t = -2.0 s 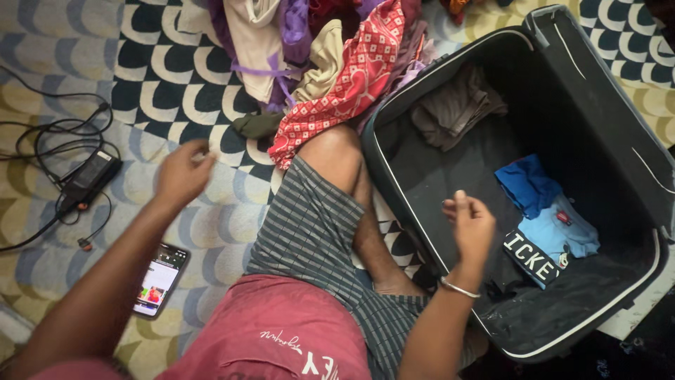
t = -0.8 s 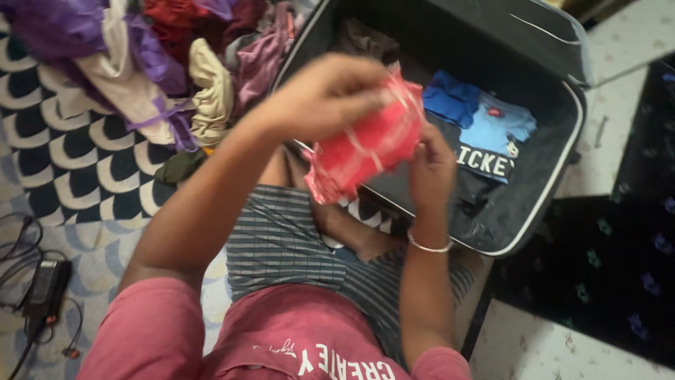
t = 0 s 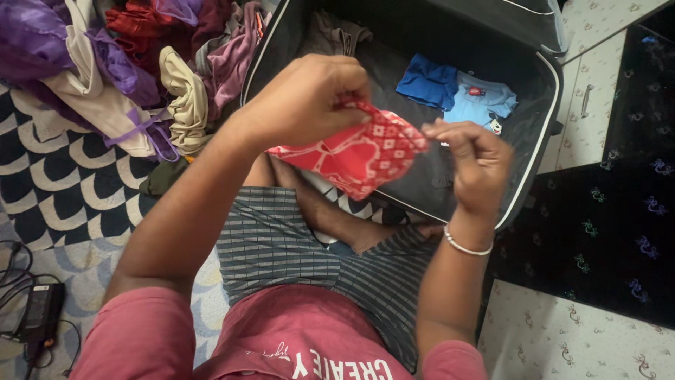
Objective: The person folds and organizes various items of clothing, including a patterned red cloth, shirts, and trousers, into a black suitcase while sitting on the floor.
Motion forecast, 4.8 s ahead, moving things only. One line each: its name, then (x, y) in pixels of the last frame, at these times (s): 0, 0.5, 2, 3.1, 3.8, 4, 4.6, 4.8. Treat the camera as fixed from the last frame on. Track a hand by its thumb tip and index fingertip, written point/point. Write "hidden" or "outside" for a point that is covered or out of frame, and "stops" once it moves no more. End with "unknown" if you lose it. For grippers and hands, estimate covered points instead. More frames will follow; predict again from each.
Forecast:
red patterned cloth: (359, 148) (374, 153) (415, 154) (426, 119) (451, 71) (463, 65) (393, 115) (386, 125)
left hand: (361, 119)/(359, 100) (390, 125)/(391, 111) (456, 108)/(456, 101) (338, 42)/(328, 25) outside (274, 4)/outside (254, 111)/(254, 108) (250, 110)/(251, 107)
right hand: (449, 132)/(439, 135) (430, 130)/(427, 125) (458, 138)/(467, 127) (583, 159)/(587, 142) (655, 95)/(648, 79) (655, 145)/(644, 123) (523, 197)/(520, 188) (520, 200)/(516, 189)

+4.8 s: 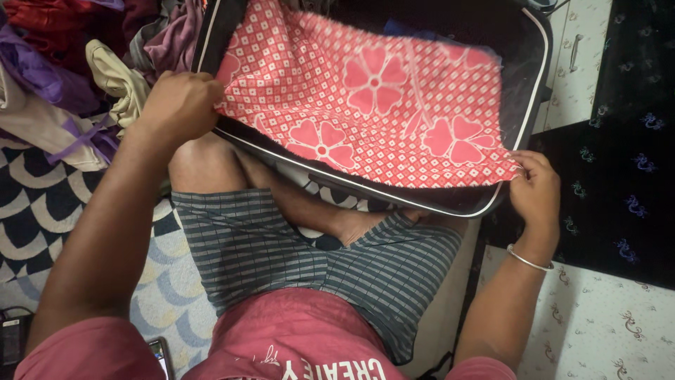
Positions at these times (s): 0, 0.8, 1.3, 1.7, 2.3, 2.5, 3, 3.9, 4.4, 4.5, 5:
red patterned cloth: (364, 103) (360, 114) (438, 131) (443, 100) (344, 128) (344, 131) (325, 108) (369, 58) (339, 69) (353, 63) (354, 73)
left hand: (210, 107)/(211, 103) (201, 101)/(195, 94) (348, 198)/(351, 111) (391, 200)/(385, 184) (285, 107)/(324, 84) (296, 109)/(337, 86) (265, 79)/(322, 53) outside outside outside (276, 2)/(297, 3)
right hand: (515, 167)/(510, 156) (532, 163)/(520, 152) outside/(658, 139) (582, 23)/outside (440, 101)/(422, 113) (401, 118)/(371, 145) (417, 94)/(422, 87) (553, 24)/(549, 21) (455, 66)/(465, 54) (493, 45)/(510, 33) (489, 63)/(487, 56)

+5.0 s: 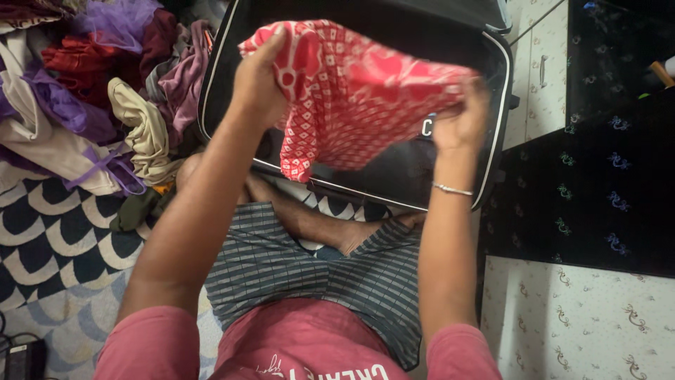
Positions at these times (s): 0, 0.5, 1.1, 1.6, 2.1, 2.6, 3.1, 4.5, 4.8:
red patterned cloth: (348, 93) (357, 93) (379, 88) (385, 89) (389, 96) (386, 112) (382, 133) stops
left hand: (280, 34)/(298, 34) (290, 26)/(305, 31) (293, 12)/(294, 24) (285, 14)/(290, 10) (294, 41)/(288, 32) (327, 26)/(325, 52) (387, 90)/(389, 99) (377, 105)/(377, 107) (378, 103)/(376, 107)
right hand: (466, 82)/(464, 76) (462, 80)/(448, 76) (496, 56)/(504, 50) (502, 67)/(499, 61) (501, 89)/(509, 92) (475, 72)/(475, 82) (401, 85)/(401, 87) (416, 99)/(398, 100) (406, 100)/(405, 100)

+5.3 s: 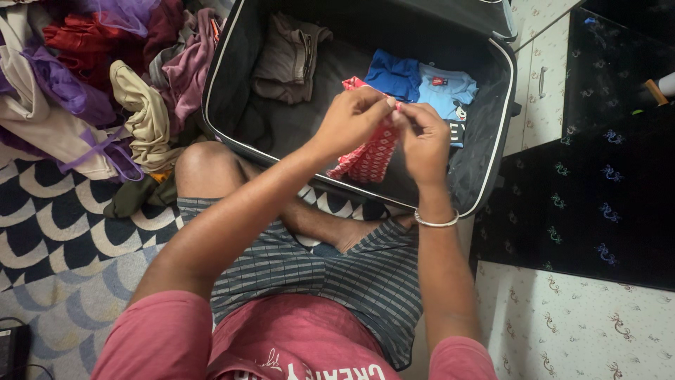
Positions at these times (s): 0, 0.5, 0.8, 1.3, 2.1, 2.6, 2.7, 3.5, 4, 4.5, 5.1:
red patterned cloth: (371, 142) (400, 138) (415, 133) (393, 123) (420, 129) (391, 108) (392, 108) (418, 127) (400, 126) (381, 135) (377, 128)
left hand: (388, 104)/(386, 109) (371, 145)/(362, 95) (378, 188)/(389, 156) (364, 101)/(358, 83) (396, 148)/(398, 99) (371, 77)/(370, 78) (373, 77)/(369, 72) (357, 137)/(360, 126) (333, 90)/(339, 93) (365, 114)/(359, 122) (379, 114)/(380, 120)
right hand: (395, 115)/(395, 107) (452, 104)/(449, 98) (459, 103)/(455, 99) (461, 103)/(457, 98) (444, 97)/(440, 92) (469, 104)/(464, 99) (456, 107)/(457, 96) (468, 93)/(472, 96) (480, 106)/(475, 119) (403, 113)/(404, 123) (385, 121)/(383, 128)

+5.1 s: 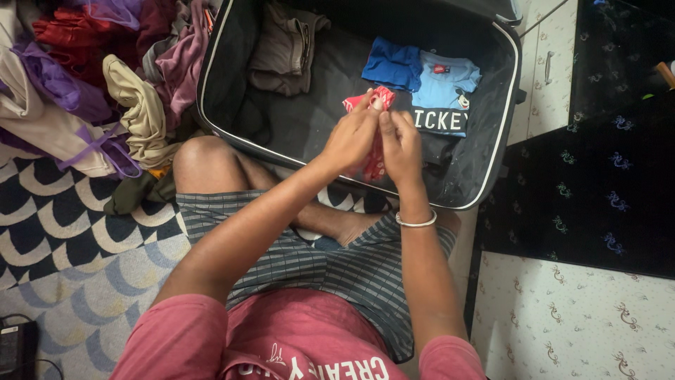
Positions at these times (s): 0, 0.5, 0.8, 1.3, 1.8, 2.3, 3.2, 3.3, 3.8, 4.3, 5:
red patterned cloth: (374, 121) (396, 129) (406, 147) (365, 128) (391, 138) (414, 140) (411, 141) (407, 137) (379, 139) (368, 141) (415, 155)
left hand: (377, 107)/(378, 112) (361, 89)/(367, 89) (379, 128)/(379, 112) (372, 110)/(376, 102) (373, 134)/(372, 112) (353, 166)/(374, 131) (375, 147)/(364, 78) (373, 141)/(364, 93) (366, 127)/(366, 121) (359, 114)/(369, 111) (336, 118)/(329, 110)
right hand: (383, 114)/(382, 121) (433, 113)/(420, 107) (457, 125)/(447, 117) (422, 131)/(443, 101) (406, 121)/(415, 117) (450, 107)/(457, 103) (438, 115)/(448, 109) (449, 105)/(458, 100) (412, 124)/(414, 114) (389, 136)/(395, 123) (429, 147)/(431, 142)

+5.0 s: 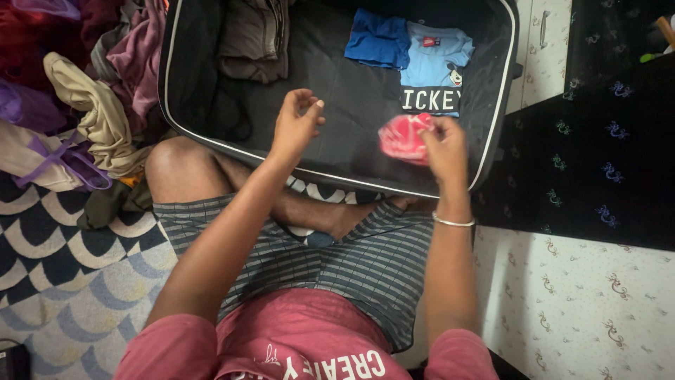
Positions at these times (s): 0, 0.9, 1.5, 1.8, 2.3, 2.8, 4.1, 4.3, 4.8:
red patterned cloth: (407, 138) (385, 40) (380, 31) (377, 37) (377, 37) (377, 37) (377, 37) (377, 37) hidden
cream and olive green garment: (101, 120) (101, 120) (101, 120) (101, 120) (101, 120) (100, 105) (211, 177) (265, 160) (372, 90)
left hand: (319, 105)/(310, 95) (315, 109)/(309, 100) (320, 108)/(316, 100) (320, 111)/(311, 101) (293, 95)/(290, 87) (115, 127)/(100, 119) (300, 218)/(297, 189) (256, 202)/(223, 147) (157, 65)/(151, 35)
right hand: (421, 130)/(423, 124) (416, 26)/(429, 22) (347, 51)/(365, 24) (347, 75)/(365, 38) (335, 162)/(337, 130) (337, 162)/(349, 145) (329, 152)/(313, 132) (397, 145)/(366, 113) (592, 112)/(567, 68)

